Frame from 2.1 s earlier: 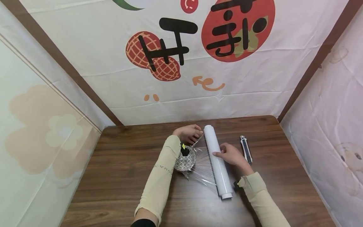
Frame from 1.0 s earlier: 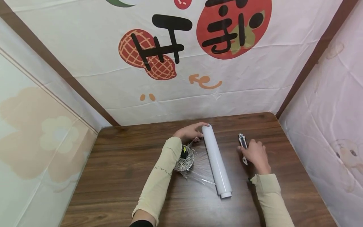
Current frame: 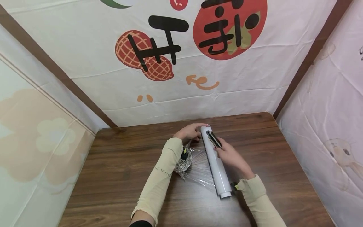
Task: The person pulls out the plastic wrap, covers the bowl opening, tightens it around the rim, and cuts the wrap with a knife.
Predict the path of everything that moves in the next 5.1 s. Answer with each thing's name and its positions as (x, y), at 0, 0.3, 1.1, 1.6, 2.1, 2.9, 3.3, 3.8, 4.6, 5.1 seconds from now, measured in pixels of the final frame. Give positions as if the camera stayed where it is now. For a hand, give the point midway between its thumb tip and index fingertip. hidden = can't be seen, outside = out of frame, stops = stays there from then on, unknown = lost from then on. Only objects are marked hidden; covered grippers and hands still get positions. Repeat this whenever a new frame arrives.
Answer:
black and silver utility knife: (216, 141) (210, 139) (208, 135) (205, 134) (203, 135) (206, 137) (205, 134) (205, 134) (208, 137) (209, 145)
right hand: (208, 144) (205, 140) (202, 140) (200, 137) (198, 136) (202, 143) (201, 140) (199, 137) (202, 140) (203, 146)

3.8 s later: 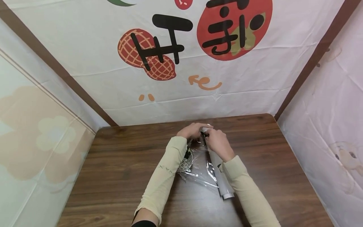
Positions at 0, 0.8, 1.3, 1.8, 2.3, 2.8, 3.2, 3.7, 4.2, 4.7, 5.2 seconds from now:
black and silver utility knife: (206, 135) (209, 138) (210, 146) (217, 161) (222, 179) (228, 199) (234, 215) (244, 191) (251, 166) (249, 158) (247, 153)
clear sheet of plastic wrap: (199, 166) (199, 166) (199, 166) (199, 166) (199, 166) (199, 166) (199, 166) (199, 166) (199, 166) (199, 166) (191, 167)
left hand: (198, 130) (197, 129) (198, 133) (198, 132) (198, 133) (199, 132) (196, 131) (196, 131) (197, 138) (204, 154) (170, 156)
right hand: (200, 138) (203, 141) (204, 146) (210, 162) (214, 181) (221, 203) (225, 217) (241, 197) (243, 169) (241, 159) (241, 156)

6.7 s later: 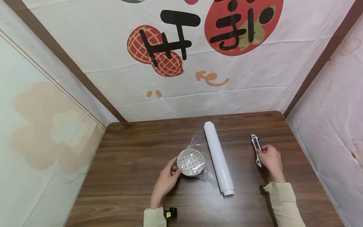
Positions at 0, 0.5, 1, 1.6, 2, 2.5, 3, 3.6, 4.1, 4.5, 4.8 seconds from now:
white roll of plastic wrap: (219, 158) (219, 157) (232, 154) (243, 149) stops
small patterned bowl: (191, 162) (191, 162) (191, 163) (198, 165) (202, 164) (202, 164) (202, 162) stops
clear sheet of plastic wrap: (197, 163) (198, 161) (200, 159) (201, 159) stops
left hand: (172, 163) (173, 157) (173, 159) (180, 170) (175, 161) (166, 150) (181, 153) (190, 159) (192, 162) (190, 163) (188, 162)
right hand: (252, 149) (207, 162) (229, 158) (217, 163) (215, 156) (215, 145) (203, 153) (199, 159) stops

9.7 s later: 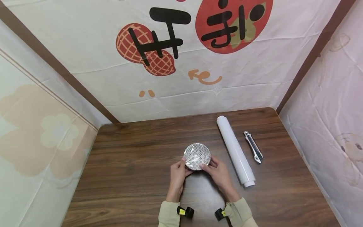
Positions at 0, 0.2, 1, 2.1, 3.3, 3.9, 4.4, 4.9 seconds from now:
small patterned bowl: (197, 156) (197, 156) (198, 158) (198, 161) (200, 165) stops
clear sheet of plastic wrap: (197, 156) (197, 155) (198, 157) (198, 160) (199, 164) stops
left hand: (180, 159) (179, 159) (175, 155) (182, 149) (169, 165) (181, 161) (182, 158) (180, 163)
right hand: (197, 159) (197, 159) (199, 168) (199, 151) (205, 159) (199, 152) (201, 153) (205, 154)

